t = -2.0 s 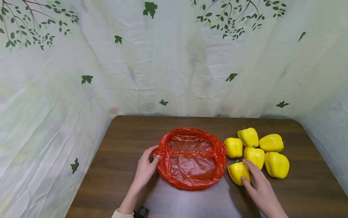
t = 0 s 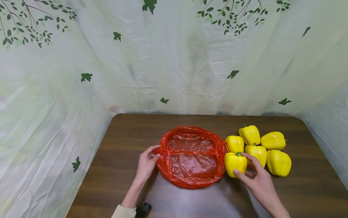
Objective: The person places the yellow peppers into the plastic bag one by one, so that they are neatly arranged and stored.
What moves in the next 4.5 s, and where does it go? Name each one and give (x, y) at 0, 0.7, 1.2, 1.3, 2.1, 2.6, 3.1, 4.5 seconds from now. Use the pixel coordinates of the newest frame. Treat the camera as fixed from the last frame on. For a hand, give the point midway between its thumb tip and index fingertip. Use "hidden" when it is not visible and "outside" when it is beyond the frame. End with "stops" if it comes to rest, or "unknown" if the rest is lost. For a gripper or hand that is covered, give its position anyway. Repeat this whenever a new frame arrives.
yellow bell pepper: (235, 165) (214, 155) (204, 148) (202, 148) (186, 142) (181, 140) (178, 139) (173, 142)
right hand: (232, 160) (210, 153) (200, 147) (198, 146) (181, 139) (176, 137) (172, 137) (169, 137)

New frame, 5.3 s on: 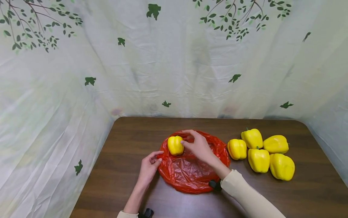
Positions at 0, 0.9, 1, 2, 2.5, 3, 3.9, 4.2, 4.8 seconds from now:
right hand: (177, 137) (199, 148) (202, 150) (239, 156) (256, 157) (275, 157) (281, 159) (281, 158) (283, 161)

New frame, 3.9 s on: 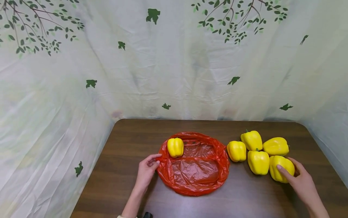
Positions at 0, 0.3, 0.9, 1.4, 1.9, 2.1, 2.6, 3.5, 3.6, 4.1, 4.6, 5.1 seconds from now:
yellow bell pepper: (281, 169) (281, 169) (282, 171) (289, 167) (284, 159) (279, 157) (266, 152) (238, 150) (233, 149) (219, 149) (212, 149) (204, 148)
right hand: (280, 161) (281, 160) (283, 163) (292, 162) (286, 155) (281, 153) (267, 150) (237, 147) (231, 146) (216, 145) (209, 144) (200, 145)

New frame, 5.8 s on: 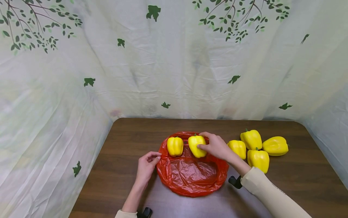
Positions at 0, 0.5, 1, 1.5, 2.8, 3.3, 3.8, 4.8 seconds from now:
right hand: (193, 141) (193, 142) (190, 139) (188, 141) (208, 150) (227, 156) (245, 158) (256, 152)

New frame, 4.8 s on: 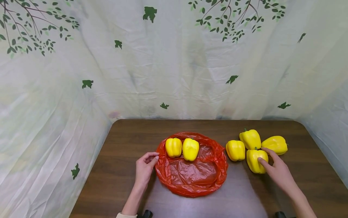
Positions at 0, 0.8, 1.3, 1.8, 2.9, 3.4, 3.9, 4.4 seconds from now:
yellow bell pepper: (257, 161) (258, 162) (258, 160) (242, 151) (208, 152) stops
right hand: (255, 152) (256, 155) (258, 154) (242, 147) (204, 147) stops

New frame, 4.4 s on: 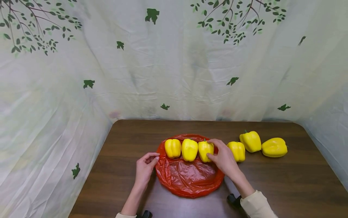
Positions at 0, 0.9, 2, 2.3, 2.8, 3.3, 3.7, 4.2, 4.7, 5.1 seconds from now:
yellow bell pepper: (237, 151) (237, 151) (237, 151) (235, 152) (235, 152) (233, 147) (222, 146) (205, 153) (188, 164) (180, 170)
right hand: (202, 148) (212, 154) (234, 147) (232, 146) (232, 149) (229, 146) (220, 144) (202, 151) (186, 161) (175, 167)

